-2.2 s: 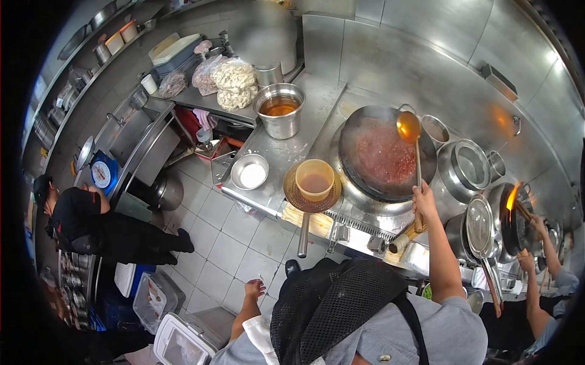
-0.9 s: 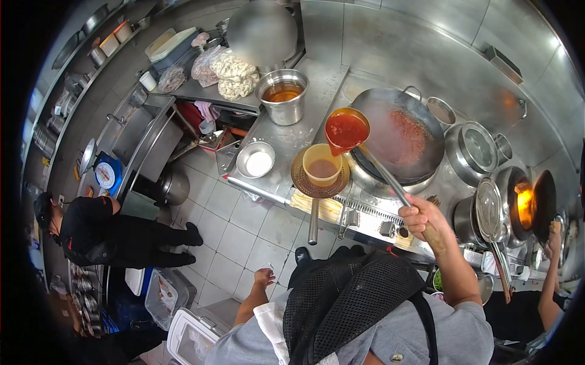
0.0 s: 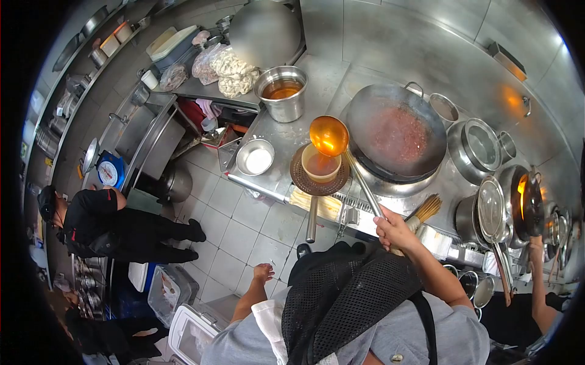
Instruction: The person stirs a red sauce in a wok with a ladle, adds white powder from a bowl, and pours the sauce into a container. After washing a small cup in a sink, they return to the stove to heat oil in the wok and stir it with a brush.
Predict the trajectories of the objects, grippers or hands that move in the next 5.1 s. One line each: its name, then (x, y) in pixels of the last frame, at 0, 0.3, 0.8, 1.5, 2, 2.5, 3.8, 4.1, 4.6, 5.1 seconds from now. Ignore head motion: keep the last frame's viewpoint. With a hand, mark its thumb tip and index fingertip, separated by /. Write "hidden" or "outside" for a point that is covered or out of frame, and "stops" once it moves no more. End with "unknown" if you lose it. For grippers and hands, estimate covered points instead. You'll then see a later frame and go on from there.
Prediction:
long-handled metal ladle: (353, 166) (376, 150) (417, 156) (393, 146) (360, 156) (358, 152) (395, 159) (388, 150) (362, 156) (351, 167)
left hand: (270, 263)/(271, 262) (274, 264)/(274, 264) (277, 286)/(278, 285) (288, 229)/(293, 234) (310, 227)/(317, 229) (310, 227)/(316, 229) (276, 266)/(277, 264) (270, 264)/(271, 263) (266, 268)/(268, 267) (271, 265)/(271, 264)
right hand: (376, 219)/(372, 203) (409, 191)/(394, 185) (424, 185)/(422, 180) (429, 174)/(413, 172) (394, 196)/(382, 191) (385, 214)/(384, 193) (420, 180)/(409, 178) (422, 182)/(407, 179) (390, 205)/(381, 197) (374, 225)/(374, 204)

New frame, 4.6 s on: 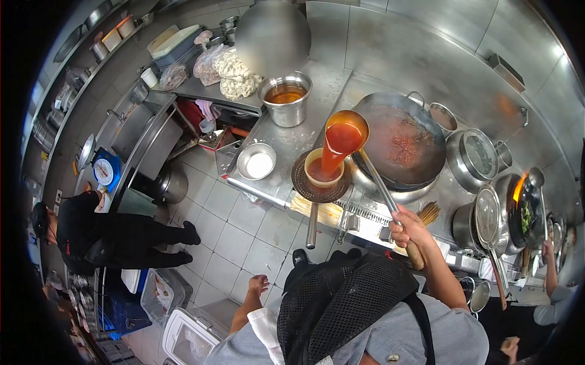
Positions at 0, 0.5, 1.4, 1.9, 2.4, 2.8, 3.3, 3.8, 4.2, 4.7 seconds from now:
long-handled metal ladle: (369, 164) (357, 174) (422, 158) (383, 152) (370, 155) (360, 173) (441, 158) (392, 164) (370, 162) (359, 174)
left hand: (265, 273)/(266, 272) (270, 270)/(270, 270) (274, 289)/(276, 289) (268, 275)/(270, 275) (272, 281)/(272, 280) (271, 270)/(272, 269) (276, 275)/(278, 275) stops
right hand: (395, 212)/(386, 204) (379, 232)/(379, 211) (426, 190)/(423, 188) (419, 192)/(404, 189) (392, 217)/(390, 199) (383, 225)/(379, 211) (440, 188)/(441, 180) (423, 198)/(408, 194) (393, 215)/(390, 200) (386, 222)/(379, 211)

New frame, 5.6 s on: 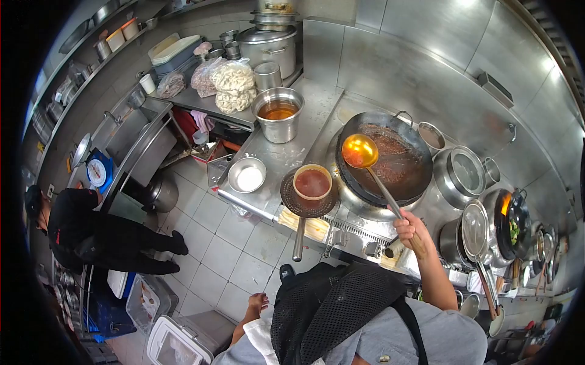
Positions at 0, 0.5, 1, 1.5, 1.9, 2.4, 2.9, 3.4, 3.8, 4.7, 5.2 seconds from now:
long-handled metal ladle: (378, 181) (351, 176) (370, 180) (408, 169) (366, 177) (349, 193) (421, 183) (373, 177) (352, 183) (442, 153) (440, 156)
left hand: (264, 291)/(265, 291) (255, 280)/(256, 280) (246, 275)/(246, 274) (248, 296)/(251, 296) (257, 295)/(259, 295) (258, 277)/(259, 276) (257, 283)/(257, 283) (248, 282)/(248, 280) (245, 268)/(246, 268) (278, 273)/(277, 273) (284, 279)/(283, 278)
right hand: (403, 208)/(393, 204) (369, 243)/(370, 223) (390, 224)/(377, 219) (406, 188)/(405, 185) (390, 220)/(382, 214) (373, 237)/(364, 228) (417, 206)/(416, 202) (389, 222)/(386, 220) (357, 251)/(363, 231) (452, 155)/(450, 154) (449, 167)/(450, 168)

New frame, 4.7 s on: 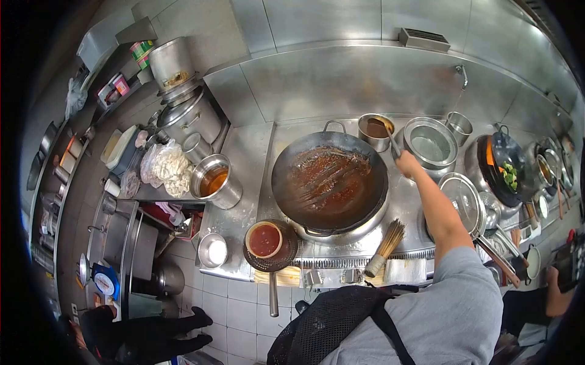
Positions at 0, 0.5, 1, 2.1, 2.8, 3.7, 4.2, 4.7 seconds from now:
long-handled metal ladle: (391, 141) (392, 143) (435, 159) (343, 217) (345, 205) (345, 205) (345, 205) hidden
translucent plastic sauce container: (264, 240) (264, 240) (264, 240) (264, 240) (265, 240) (265, 267) outside hidden
left hand: (276, 324)/(277, 323) (283, 327)/(283, 326) (274, 329)/(273, 327) (235, 279)/(241, 282) (246, 245)/(247, 243) (240, 264)/(242, 260) outside unknown
right hand: (395, 146)/(393, 145) (401, 157)/(403, 157) (443, 163)/(437, 165) (352, 261)/(337, 258) (276, 251)/(283, 247) (270, 299)/(279, 295) outside unknown

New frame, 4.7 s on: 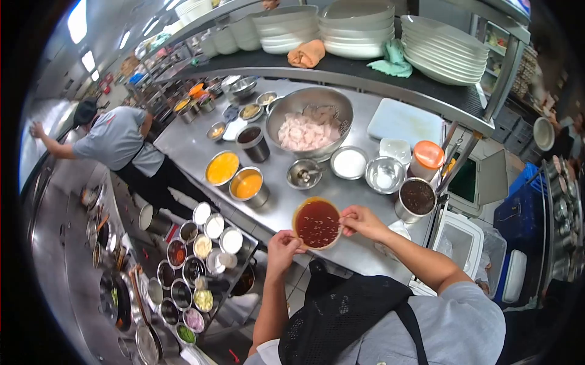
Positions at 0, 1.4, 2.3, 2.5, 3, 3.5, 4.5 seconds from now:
translucent plastic sauce container: (317, 224) hidden hidden hidden (366, 111) (366, 111) hidden
metal measuring spoon: (306, 174) (306, 174) (306, 174) (306, 174) (306, 174) (311, 198) outside
small steel bowl: (304, 174) (304, 174) (304, 174) (304, 174) (303, 177) (300, 190) hidden
left hand: (299, 237)/(298, 233) (365, 92)/(365, 94) (320, 103)/(317, 102) (267, 120)/(263, 118) (289, 179)/(287, 174) (286, 198)/(281, 192) outside
right hand: (341, 218)/(340, 216) (409, 108)/(405, 110) (393, 117)/(389, 120) (360, 124)/(355, 128) (349, 138)/(345, 143) (318, 188)/(320, 186) outside

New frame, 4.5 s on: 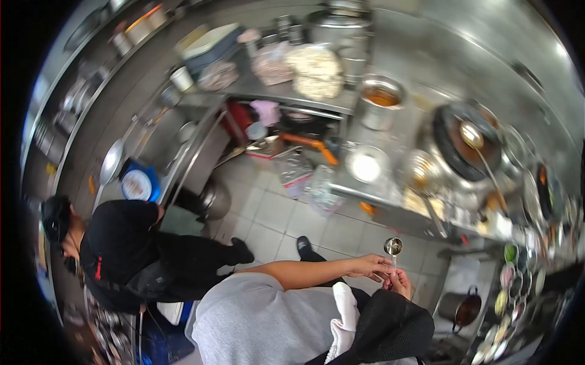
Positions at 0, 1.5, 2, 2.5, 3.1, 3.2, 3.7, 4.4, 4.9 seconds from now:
metal measuring spoon: (393, 250) (161, 161) (156, 153) (154, 136) (148, 137) (148, 136) (154, 131) (157, 129) (159, 128)
light blue sponge: hidden (169, 99) (169, 99) (169, 99) (169, 99) (169, 99) (168, 101) (148, 123) (153, 113)
chrome faucet handle: hidden (138, 109) (143, 114) (151, 121) stops
left hand: (390, 267)/(393, 264) (151, 152)/(151, 156) (147, 140)/(146, 145) (146, 124)/(145, 128) (144, 129)/(144, 129) (144, 130)/(144, 131) (146, 126)/(145, 126) (150, 131)/(153, 126) (156, 120)/(154, 124)
right hand: (392, 270)/(390, 269) (171, 122)/(171, 122) (147, 114)/(144, 111) (149, 127)/(151, 133) (145, 129)/(150, 130) (144, 128)/(148, 131) (171, 101)/(168, 101) (153, 124)/(147, 122) (152, 117)/(153, 120)

